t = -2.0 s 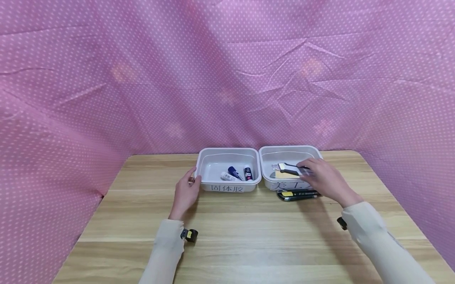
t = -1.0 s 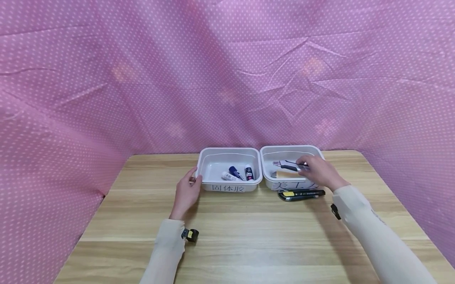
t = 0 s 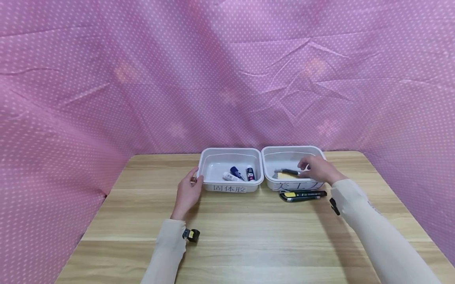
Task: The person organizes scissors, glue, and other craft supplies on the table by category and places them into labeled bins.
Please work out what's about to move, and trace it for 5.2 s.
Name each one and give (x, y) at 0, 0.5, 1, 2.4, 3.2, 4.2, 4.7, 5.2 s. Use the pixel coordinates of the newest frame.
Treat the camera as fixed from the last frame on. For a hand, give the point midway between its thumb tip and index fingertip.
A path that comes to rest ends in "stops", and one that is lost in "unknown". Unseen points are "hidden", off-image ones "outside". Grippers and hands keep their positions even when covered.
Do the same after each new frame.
right hand: (295, 172) (296, 170) (296, 165) (296, 179) (296, 187) (293, 197) stops

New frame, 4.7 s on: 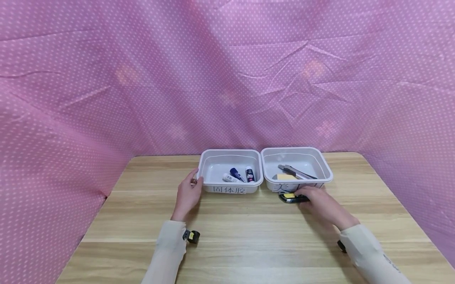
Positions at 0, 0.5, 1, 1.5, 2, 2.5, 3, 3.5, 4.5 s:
right hand: (293, 200) (294, 199) (294, 203) (296, 203) (297, 199) (297, 201) (298, 205) (300, 206) (303, 199)

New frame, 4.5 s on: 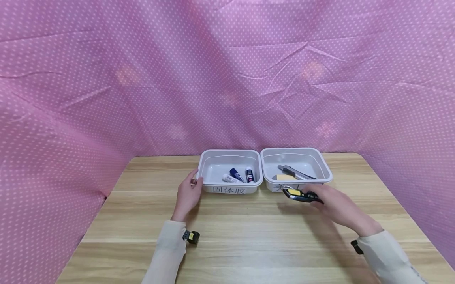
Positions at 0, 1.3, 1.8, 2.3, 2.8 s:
black and yellow utility knife: (306, 196) (301, 170) (297, 169) stops
right hand: (303, 199) (300, 173) (296, 172) stops

